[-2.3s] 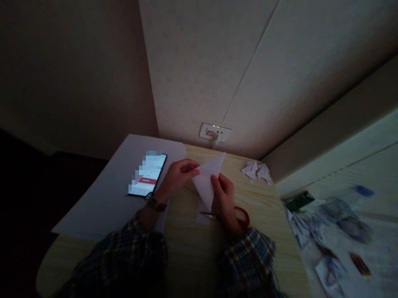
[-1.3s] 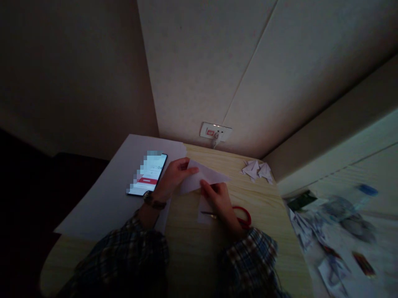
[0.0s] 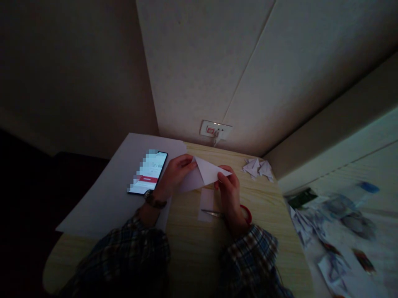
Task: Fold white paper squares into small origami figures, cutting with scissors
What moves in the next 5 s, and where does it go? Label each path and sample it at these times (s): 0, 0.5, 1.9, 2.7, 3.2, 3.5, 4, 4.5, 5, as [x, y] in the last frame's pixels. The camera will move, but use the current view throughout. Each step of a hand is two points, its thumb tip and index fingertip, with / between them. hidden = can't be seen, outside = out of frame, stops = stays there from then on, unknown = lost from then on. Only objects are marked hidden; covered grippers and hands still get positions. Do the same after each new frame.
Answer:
folded white paper square: [203, 173] [200, 174] [200, 178] [211, 162] [209, 160] [209, 159] [203, 159] [203, 167] [191, 176]
left hand: [199, 163]/[197, 162] [197, 159]/[195, 163] [198, 166]/[199, 161] [205, 175]/[203, 178] [204, 170]/[202, 174] [203, 169]/[199, 174] [198, 164]/[198, 165] [200, 165]/[199, 165] [199, 175]/[199, 170]
right hand: [218, 173]/[218, 170] [216, 172]/[217, 170] [218, 173]/[219, 163] [217, 171]/[219, 182] [211, 173]/[213, 176] [218, 172]/[224, 163] [214, 177]/[212, 172] [226, 173]/[219, 168] [201, 181]/[205, 169]

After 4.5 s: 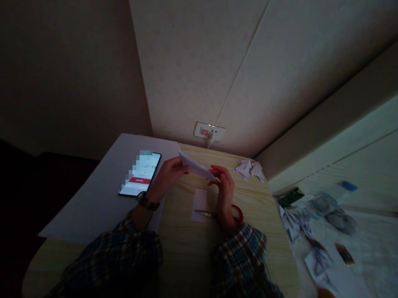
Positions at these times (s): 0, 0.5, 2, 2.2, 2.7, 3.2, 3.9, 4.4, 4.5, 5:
folded white paper square: [197, 168] [185, 177] [192, 172] [194, 171] [203, 178] [192, 165] [198, 174] [196, 172] [197, 172] [204, 179]
left hand: [194, 166]/[193, 166] [193, 175]/[192, 171] [188, 162]/[190, 168] [189, 161]/[189, 166] [202, 172]/[203, 178] [179, 156]/[179, 159] [197, 170]/[200, 171] [184, 159]/[185, 156] [191, 164]/[192, 161] [205, 176]/[204, 179]
right hand: [219, 173]/[212, 169] [195, 181]/[199, 170] [207, 175]/[207, 181] [211, 173]/[210, 176] [207, 177]/[205, 178] [219, 171]/[217, 171] [211, 175]/[208, 177] [216, 174]/[211, 177] [214, 175]/[211, 178] [208, 180]/[204, 180]

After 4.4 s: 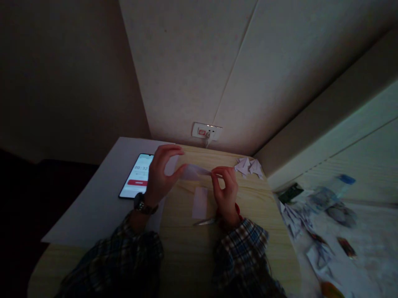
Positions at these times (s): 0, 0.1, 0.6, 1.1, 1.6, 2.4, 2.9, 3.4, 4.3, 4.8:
folded white paper square: [193, 172] [195, 172] [202, 179] [196, 173] [188, 169] [206, 173] [201, 179] [204, 180] [192, 166] [203, 182]
left hand: [181, 160]/[182, 158] [188, 164]/[189, 161] [202, 176]/[202, 179] [189, 165]/[190, 169] [177, 158]/[174, 159] [198, 171]/[199, 174] [194, 167]/[195, 171] [203, 175]/[202, 178] [178, 158]/[178, 162] [202, 175]/[203, 180]
right hand: [213, 174]/[209, 177] [211, 174]/[209, 177] [206, 179]/[202, 180] [219, 172]/[217, 174] [213, 172]/[208, 170] [210, 172]/[209, 180] [238, 170]/[225, 169] [206, 177]/[205, 177] [219, 171]/[218, 173] [204, 179]/[202, 180]

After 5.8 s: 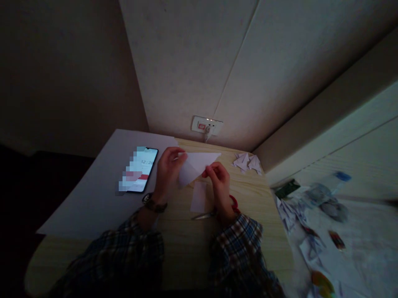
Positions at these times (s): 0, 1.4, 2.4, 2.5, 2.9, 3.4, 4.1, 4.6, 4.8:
folded white paper square: [195, 165] [201, 171] [200, 157] [200, 157] [199, 170] stops
left hand: [187, 156]/[184, 154] [203, 169]/[201, 169] [188, 158]/[189, 153] [190, 160]/[190, 153] [190, 158]/[193, 155] [188, 157]/[186, 156] [189, 161]/[193, 158] stops
right hand: [206, 166]/[208, 171] [209, 167]/[210, 166] [212, 169]/[206, 168] [211, 168]/[208, 165] [209, 168]/[209, 159] stops

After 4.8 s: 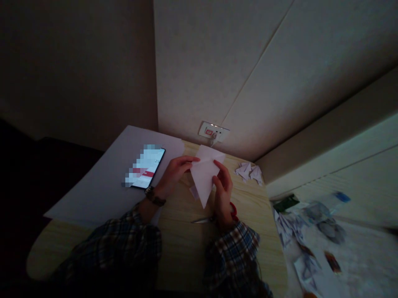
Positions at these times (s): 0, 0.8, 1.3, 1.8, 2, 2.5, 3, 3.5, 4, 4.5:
left hand: [196, 164]/[200, 161] [196, 165]/[199, 158] [197, 164]/[199, 157] [199, 166]/[200, 156] [201, 165]/[202, 156] [198, 173]/[199, 160] [198, 167]/[200, 153] [197, 165]/[199, 159] [196, 160]/[198, 161] [203, 166]/[203, 163]
right hand: [214, 177]/[216, 162] [209, 177]/[210, 163] [211, 176]/[208, 164] [208, 177]/[208, 164] [205, 179]/[211, 163] [201, 179]/[215, 161] [209, 174]/[214, 164] [215, 172]/[217, 165] [216, 172]/[216, 170] [211, 175]/[210, 176]

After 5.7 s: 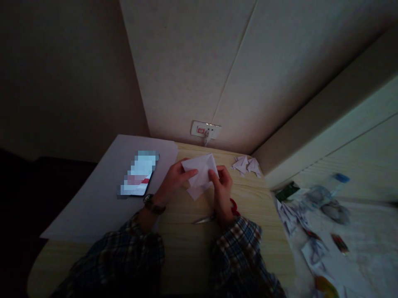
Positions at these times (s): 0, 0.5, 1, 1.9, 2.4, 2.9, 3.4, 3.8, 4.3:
folded white paper square: [200, 170] [202, 174] [202, 174] [200, 175] [204, 176] [201, 170] [199, 167] [204, 166] [206, 163]
left hand: [200, 170]/[197, 165] [197, 171]/[196, 171] [197, 168]/[198, 171] [196, 167]/[192, 175] [205, 176]/[203, 171] [199, 170]/[196, 167] [196, 166]/[193, 166] [195, 165]/[194, 167] [195, 165]/[194, 163]
right hand: [210, 170]/[211, 174] [206, 171]/[206, 174] [204, 172]/[206, 177] [212, 169]/[211, 176] [218, 168]/[214, 173] [211, 168]/[210, 180] [208, 168]/[206, 181] [211, 168]/[206, 173] [208, 169]/[206, 173]

